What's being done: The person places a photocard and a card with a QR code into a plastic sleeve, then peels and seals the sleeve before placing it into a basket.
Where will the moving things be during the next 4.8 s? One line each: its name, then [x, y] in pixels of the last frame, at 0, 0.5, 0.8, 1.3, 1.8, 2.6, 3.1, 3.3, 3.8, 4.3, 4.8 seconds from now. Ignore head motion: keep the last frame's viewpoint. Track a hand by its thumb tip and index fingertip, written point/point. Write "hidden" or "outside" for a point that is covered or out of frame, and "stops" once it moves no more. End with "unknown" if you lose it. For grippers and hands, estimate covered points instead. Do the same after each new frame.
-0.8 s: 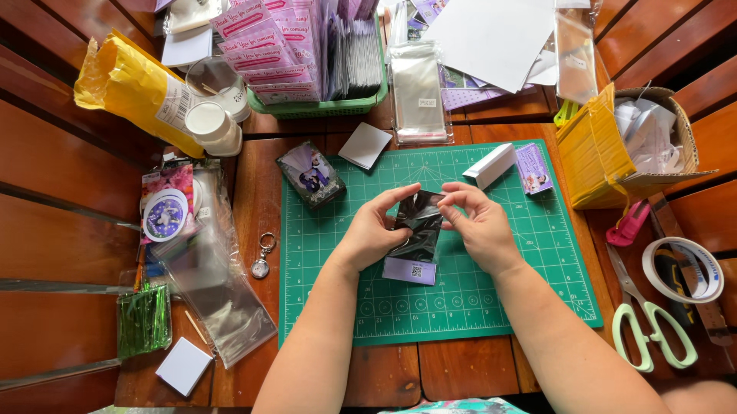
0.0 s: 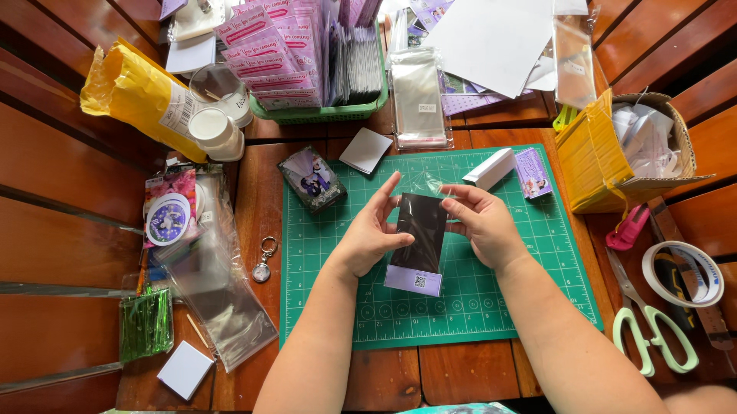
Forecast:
photocard in clear sleeve with purple QR header: [418, 243] [423, 255] [423, 256] [426, 259] [424, 263] [422, 264] [424, 263] [425, 262] [429, 258] [420, 253] [423, 248]
left hand: [414, 242]/[396, 174] [406, 210]/[409, 204] [407, 212]/[409, 206] [403, 215]/[409, 205] [397, 220]/[405, 210] [401, 213]/[403, 215] [414, 221]/[404, 219] [412, 225]/[403, 217] [408, 217]/[411, 196] [423, 218]/[416, 216] [424, 227]/[419, 208]
right hand: [445, 201]/[442, 187] [437, 207]/[437, 205] [438, 208]/[437, 203] [445, 211]/[444, 203] [450, 218]/[445, 209] [439, 219]/[441, 218] [437, 220]/[443, 218] [437, 225]/[443, 218] [444, 226]/[450, 213] [439, 218]/[443, 211] [439, 215]/[440, 188]

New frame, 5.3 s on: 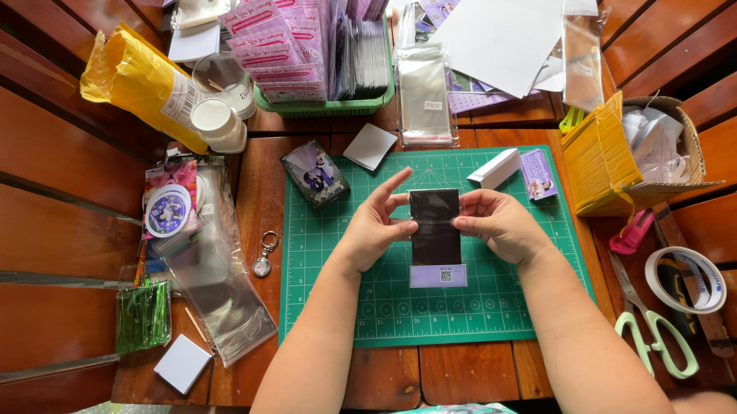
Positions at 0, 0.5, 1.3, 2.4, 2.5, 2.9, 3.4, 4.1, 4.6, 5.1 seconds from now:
photocard in clear sleeve with purple QR header: [436, 238] [432, 231] [413, 223] [404, 231] [408, 214] [416, 233] [427, 119] [335, 33] hidden hidden
left hand: [418, 226]/[406, 171] [425, 212]/[420, 198] [404, 195]/[412, 199] [408, 204]/[405, 199] [407, 202]/[404, 197] [411, 200]/[407, 199] [410, 194]/[412, 187] [426, 213]/[426, 215] [422, 220]/[405, 228] [417, 215]/[408, 225]
right hand: [451, 223]/[454, 202] [455, 212]/[458, 198] [441, 258]/[439, 260] [475, 260]/[435, 219] [456, 251]/[450, 209] [435, 253]/[445, 200] [448, 143]/[443, 125] [328, 51]/[347, 26] [334, 65]/[382, 21] [311, 69]/[358, 11]

